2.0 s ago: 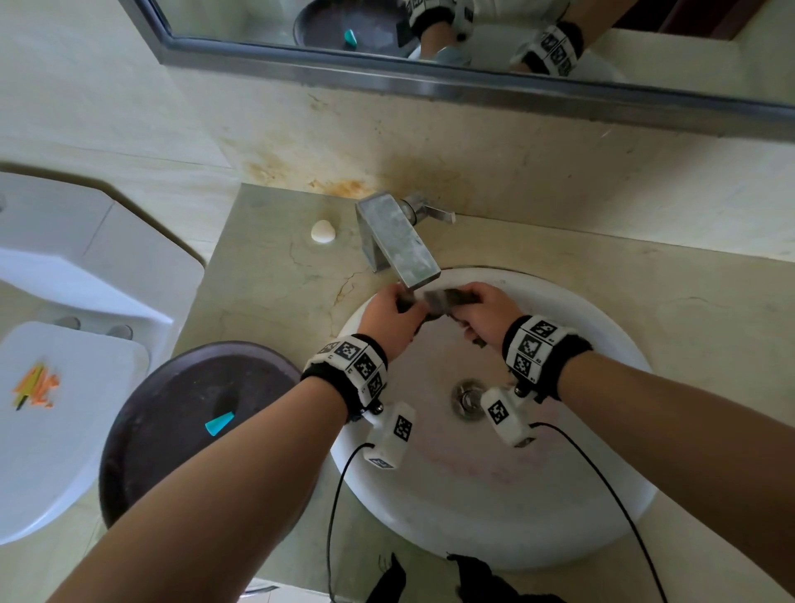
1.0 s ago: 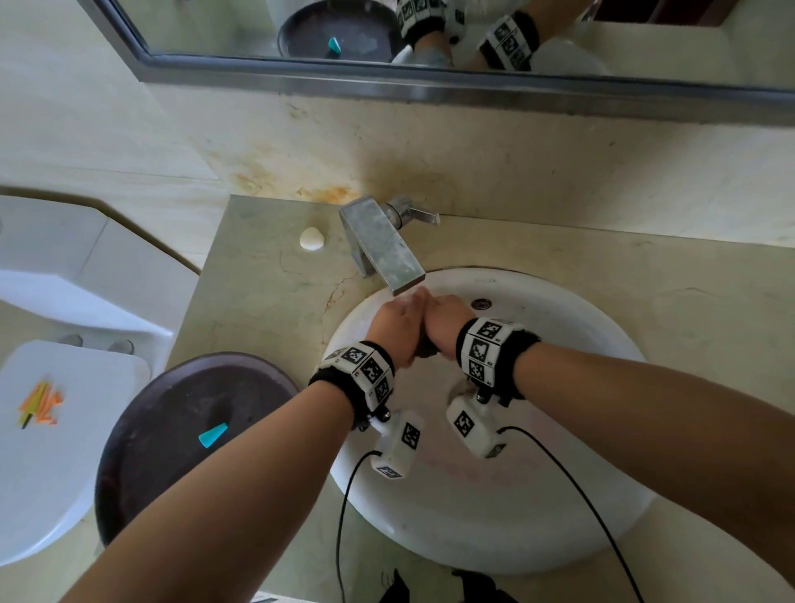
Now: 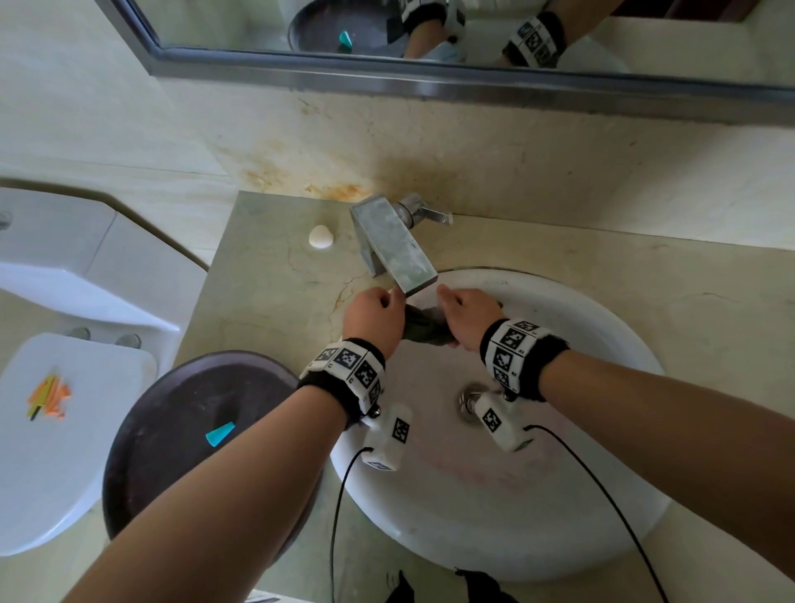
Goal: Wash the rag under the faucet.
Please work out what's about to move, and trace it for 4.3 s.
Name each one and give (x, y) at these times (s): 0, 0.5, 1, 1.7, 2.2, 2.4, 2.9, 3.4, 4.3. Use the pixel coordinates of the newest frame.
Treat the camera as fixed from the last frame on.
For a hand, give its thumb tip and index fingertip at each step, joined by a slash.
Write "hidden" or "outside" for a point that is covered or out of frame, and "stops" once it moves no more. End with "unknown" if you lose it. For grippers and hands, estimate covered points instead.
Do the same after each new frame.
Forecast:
dark green rag: (426, 326) (423, 345) (423, 311) (436, 306) (420, 301) (426, 301) (428, 310) (422, 305) (486, 349)
left hand: (396, 285)/(399, 312) (425, 313)/(420, 304) (424, 328)/(418, 313) (419, 300)/(423, 287) (443, 302)/(433, 296) (433, 308)/(439, 298) (417, 287)/(420, 275) (405, 262)/(416, 264) (496, 343)/(506, 339)
right hand: (440, 277)/(438, 316) (424, 294)/(411, 314) (435, 318)/(428, 298) (409, 337)/(416, 314) (407, 334)/(399, 316) (414, 330)/(403, 326) (444, 262)/(473, 214) (435, 253)/(442, 209) (460, 381)/(463, 366)

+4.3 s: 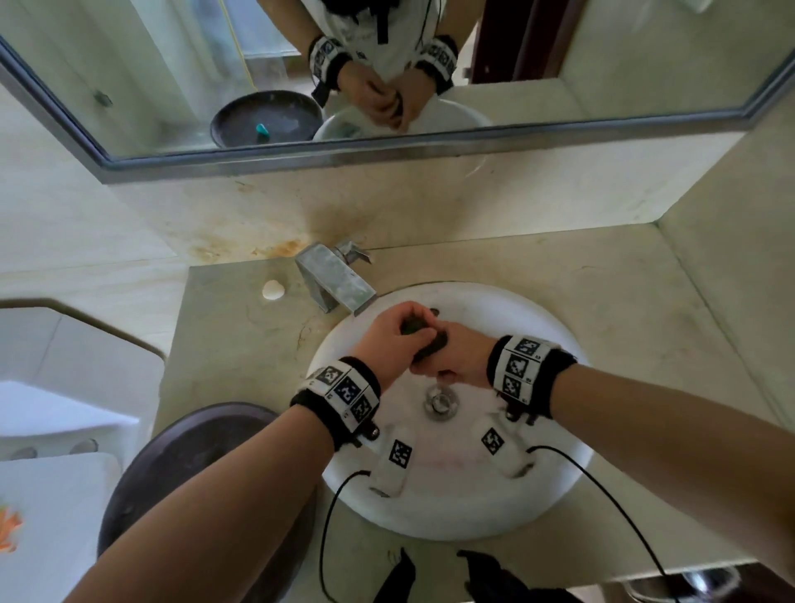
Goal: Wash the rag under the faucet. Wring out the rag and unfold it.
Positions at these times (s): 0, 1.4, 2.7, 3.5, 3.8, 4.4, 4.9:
dark green rag: (426, 338) (489, 348) (507, 336) (484, 353) (485, 363) (502, 328) (515, 330)
left hand: (432, 332)/(437, 325) (491, 358)/(478, 348) (501, 323)/(489, 327) (475, 365)/(466, 361) (487, 393)/(475, 390) (506, 349)/(498, 335) (483, 299)/(498, 298)
right hand: (413, 371)/(413, 357) (496, 357)/(485, 307) (494, 375)/(523, 365) (494, 352)/(512, 361) (483, 364)/(512, 366) (506, 338)/(530, 344) (524, 281)/(514, 301)

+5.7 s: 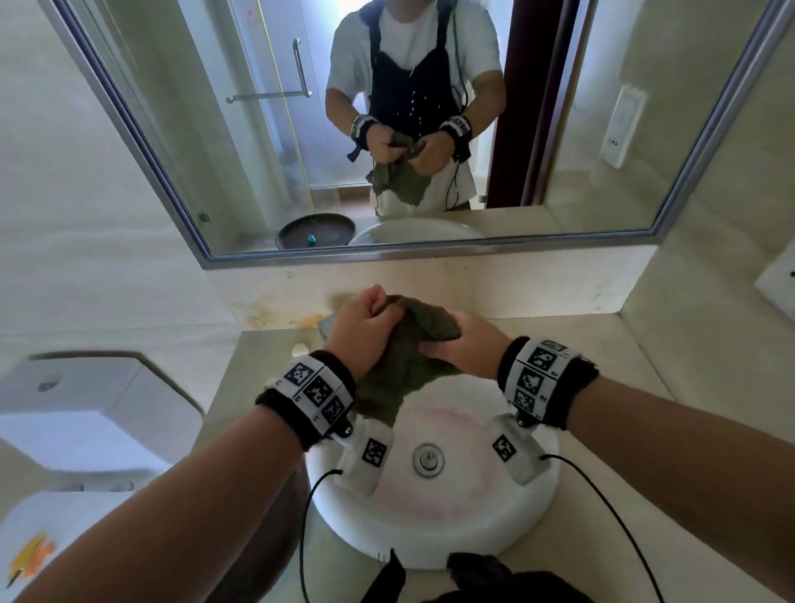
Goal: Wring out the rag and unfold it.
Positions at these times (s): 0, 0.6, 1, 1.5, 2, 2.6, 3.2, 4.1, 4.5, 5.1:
dark green rag: (401, 352) (377, 384) (386, 349) (393, 361) (395, 368) (395, 362) (399, 356) (401, 352) (410, 348) (414, 367)
left hand: (400, 302)/(385, 314) (366, 322)/(378, 328) (371, 297)/(382, 297) (367, 323)/(328, 313) (339, 300)/(349, 288) (346, 314)/(359, 285) (311, 309)/(329, 299) (332, 294)/(346, 319) (355, 322)/(343, 325) (388, 315)/(379, 329)
right hand: (410, 340)/(414, 334) (401, 324)/(416, 334) (403, 347)/(395, 379) (455, 326)/(451, 345) (458, 346)/(447, 340) (464, 360)/(433, 339) (474, 322)/(459, 308) (474, 300)/(474, 326) (476, 306)/(477, 335) (467, 314)/(462, 333)

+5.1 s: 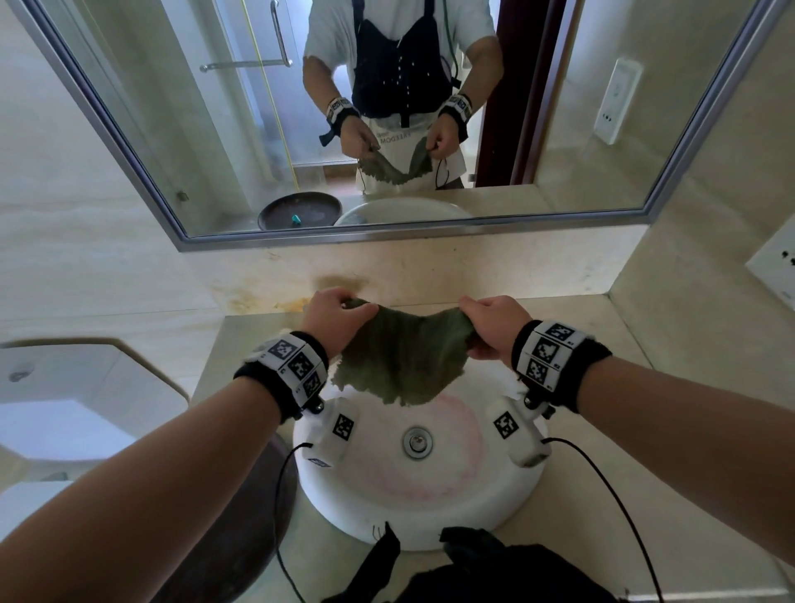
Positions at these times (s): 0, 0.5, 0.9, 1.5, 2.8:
dark green rag: (404, 352) (410, 371) (387, 368) (341, 374) (283, 490)
left hand: (377, 299)/(367, 313) (425, 317)/(423, 321) (390, 332)/(391, 326) (320, 320)/(332, 333) (264, 478)/(266, 477)
right hand: (458, 297)/(453, 317) (418, 305)/(408, 330) (400, 346)/(411, 342) (363, 344)/(361, 347) (328, 459)/(305, 458)

